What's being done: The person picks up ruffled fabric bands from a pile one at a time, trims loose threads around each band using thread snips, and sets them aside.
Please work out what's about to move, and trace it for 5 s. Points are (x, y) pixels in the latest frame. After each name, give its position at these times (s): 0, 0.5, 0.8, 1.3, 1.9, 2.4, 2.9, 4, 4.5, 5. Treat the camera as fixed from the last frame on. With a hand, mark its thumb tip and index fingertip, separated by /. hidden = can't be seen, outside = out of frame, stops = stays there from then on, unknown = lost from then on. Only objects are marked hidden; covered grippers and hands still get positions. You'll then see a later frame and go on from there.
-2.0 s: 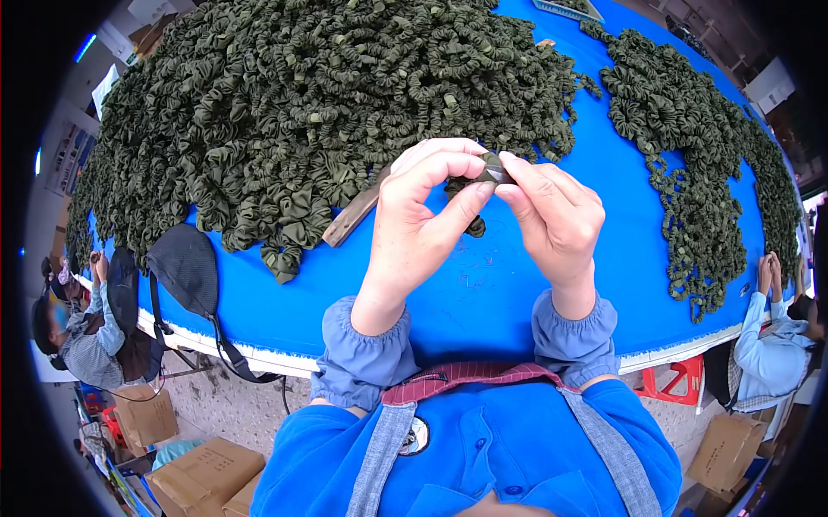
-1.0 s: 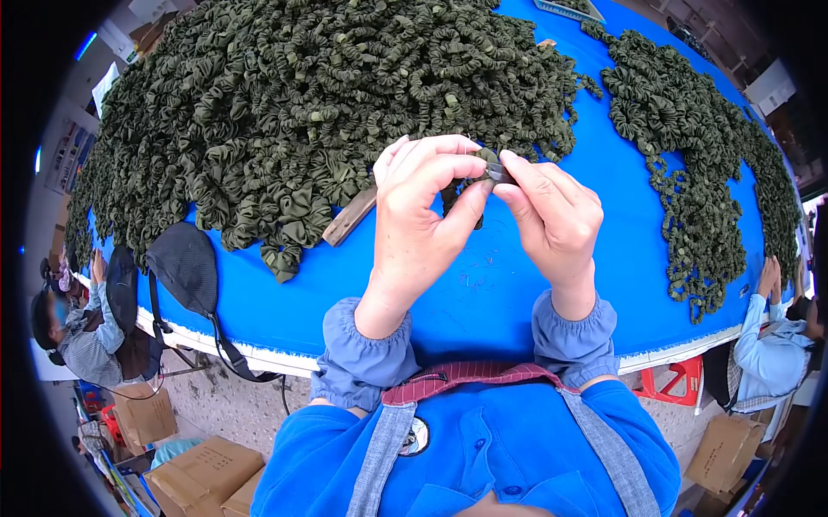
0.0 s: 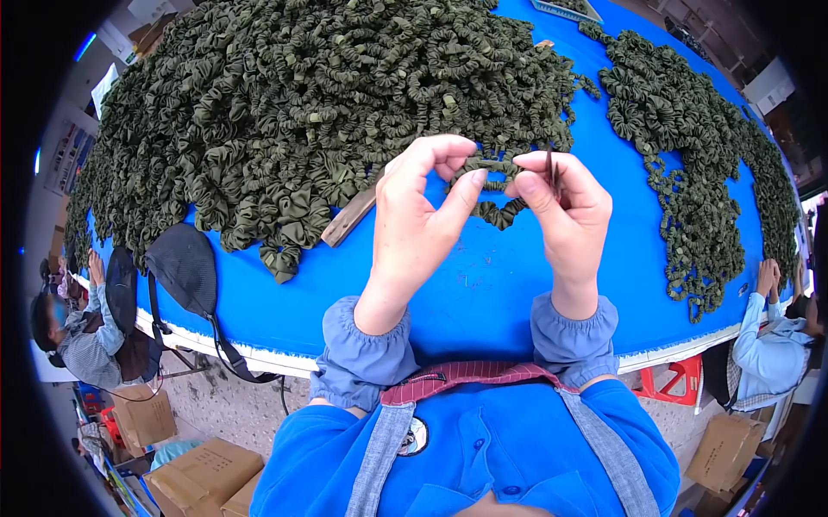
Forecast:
dark metal thread snips: (555, 178) (545, 165) (553, 186) (561, 188) (512, 174) (500, 177) (507, 169) (730, 227) (705, 284) (725, 297)
olive green ruffled fabric band: (492, 189) (507, 193) (505, 187) (487, 167) (483, 164) (483, 165) (487, 164) hidden hidden hidden
left hand: (471, 178)/(470, 162) (494, 192)/(497, 178) (493, 191)/(493, 178) (468, 174)/(467, 163) (465, 165)/(465, 146) (465, 170)/(471, 153) (464, 171)/(470, 154) (574, 332)/(587, 351) outside outside
right hand: (515, 183)/(521, 163) (516, 165)/(515, 155) (522, 178)/(522, 167) (525, 208)/(522, 191) (499, 197)/(509, 162) (500, 189)/(505, 160) (511, 180)/(517, 155) (725, 218)/(726, 216) (705, 265)/(707, 257) (726, 276)/(726, 260)

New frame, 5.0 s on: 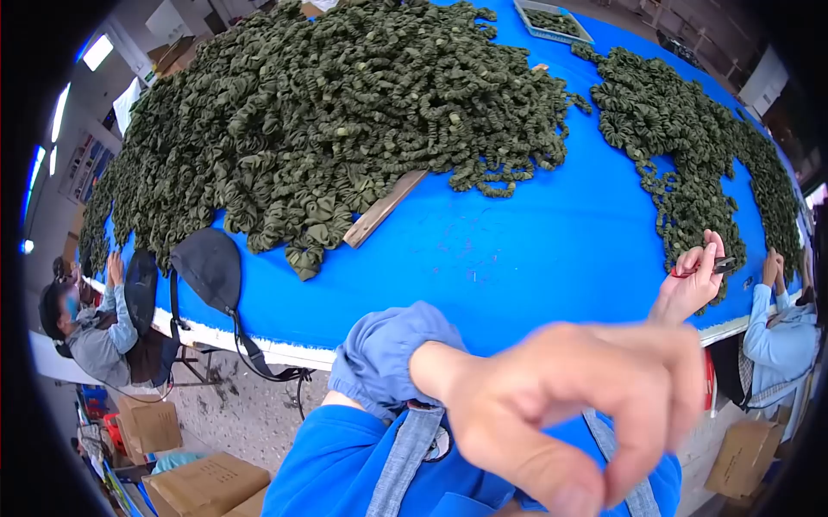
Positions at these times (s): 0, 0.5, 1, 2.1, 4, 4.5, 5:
dark metal thread snips: (715, 265) hidden hidden (718, 212) hidden hidden hidden
left hand: outside/(618, 503) (480, 445)/(505, 421) (576, 443)/(589, 416) (704, 257)/(686, 250) unknown
right hand: (713, 245)/(711, 230) (706, 237)/(701, 223) (709, 231)/(704, 216) (712, 186)/(707, 171) unknown

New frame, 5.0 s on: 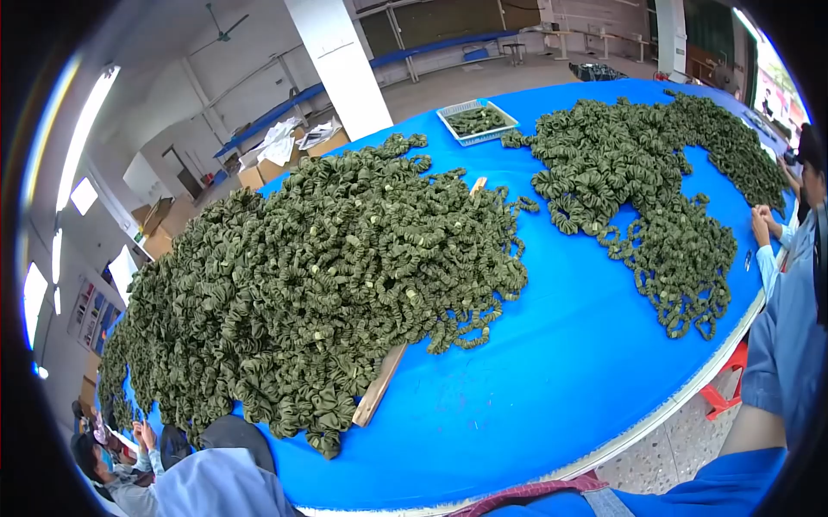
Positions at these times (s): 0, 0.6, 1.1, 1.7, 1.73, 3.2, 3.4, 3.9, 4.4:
olive green ruffled fabric band: hidden hidden (432, 215) (452, 330) (451, 329) (474, 367) (480, 361) (463, 344) (471, 349)

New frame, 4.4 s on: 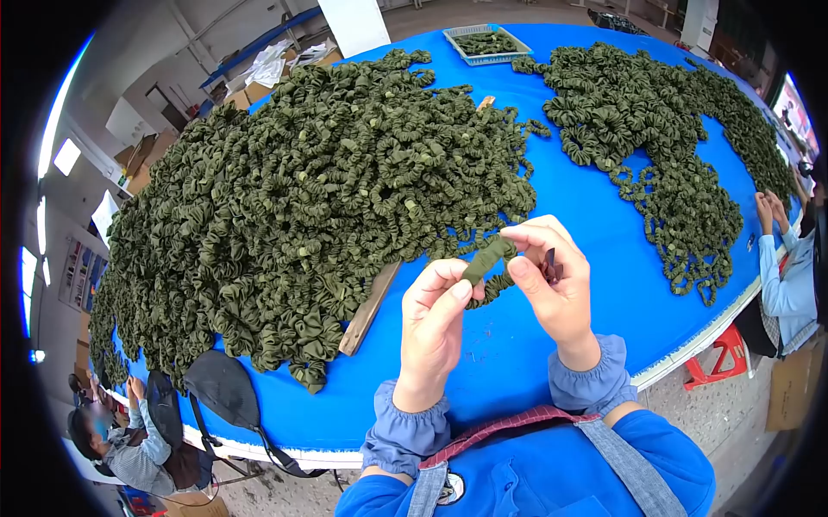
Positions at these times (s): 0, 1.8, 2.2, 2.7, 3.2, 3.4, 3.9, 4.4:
dark metal thread snips: (550, 266) (491, 274) (492, 275) (488, 275) (543, 230) (531, 258) (509, 323) (531, 308)
olive green ruffled fabric band: (490, 268) (467, 267) (471, 270) (469, 267) (482, 276) (493, 280) (476, 275) (476, 281)
right hand: (500, 267)/(506, 234) (487, 292)/(491, 262) (488, 290)/(491, 260) (487, 287)/(490, 263) (522, 248)/(521, 229) (503, 280)/(498, 266) (479, 300)/(480, 285) (502, 282)/(496, 252)

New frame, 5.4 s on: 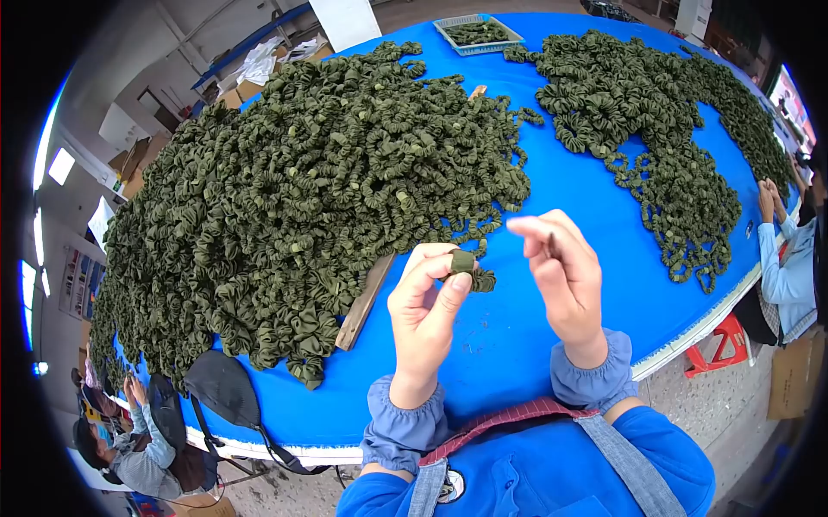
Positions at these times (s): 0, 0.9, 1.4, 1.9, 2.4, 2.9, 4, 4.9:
dark metal thread snips: (550, 246) (487, 268) (484, 267) (480, 271) (514, 246) hidden hidden (535, 248)
olive green ruffled fabric band: (472, 270) (470, 273) (467, 272) (460, 269) (464, 270) (492, 283) hidden hidden
olive green ruffled fabric band: hidden hidden hidden hidden hidden hidden (415, 187) (483, 279)
left hand: (470, 281)/(469, 264) (471, 285)/(470, 268) (474, 287)/(470, 272) (471, 289)/(467, 276) (469, 288)/(464, 275) (478, 274)/(486, 260) (413, 198)/(409, 190) (470, 305)/(464, 279)
right hand: (522, 257)/(511, 227) (486, 272)/(488, 251) (487, 277)/(487, 256) (483, 283)/(483, 257) (491, 271)/(496, 247) (494, 305)/(503, 267) (636, 220)/(634, 211) (505, 250)/(504, 227)

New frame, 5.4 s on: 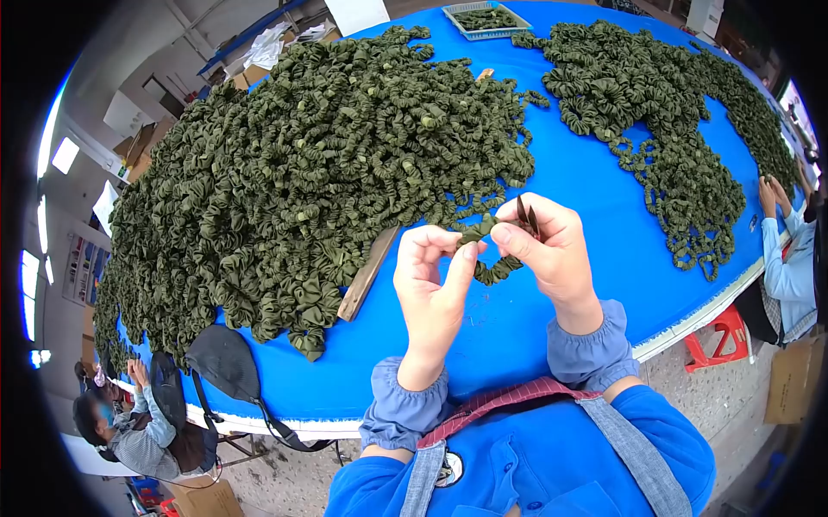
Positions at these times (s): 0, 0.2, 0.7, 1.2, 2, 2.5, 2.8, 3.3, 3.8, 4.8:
dark metal thread snips: (529, 222) (519, 262) (496, 245) (497, 248) (494, 248) (497, 248) (508, 231) (524, 245) (499, 279) (491, 259)
olive green ruffled fabric band: (489, 249) (480, 249) (461, 256) (470, 260) (469, 262) (469, 262) (468, 260) (459, 255) (454, 260) (461, 270)
left hand: (476, 255)/(470, 240) (467, 256)/(463, 244) (455, 268)/(454, 248) (467, 275)/(466, 255) (467, 274)/(465, 257) (464, 273)/(463, 257) (464, 273)/(462, 256) (467, 274)/(461, 256) (465, 277)/(467, 267) (468, 292)/(465, 277)
right hand: (494, 238)/(495, 231) (481, 253)/(487, 242) (474, 267)/(472, 237) (481, 263)/(481, 241) (482, 259)/(482, 242) (481, 258)/(480, 244) (487, 245)/(486, 231) (485, 255)/(482, 234) (482, 267)/(475, 254) (478, 277)/(479, 253)

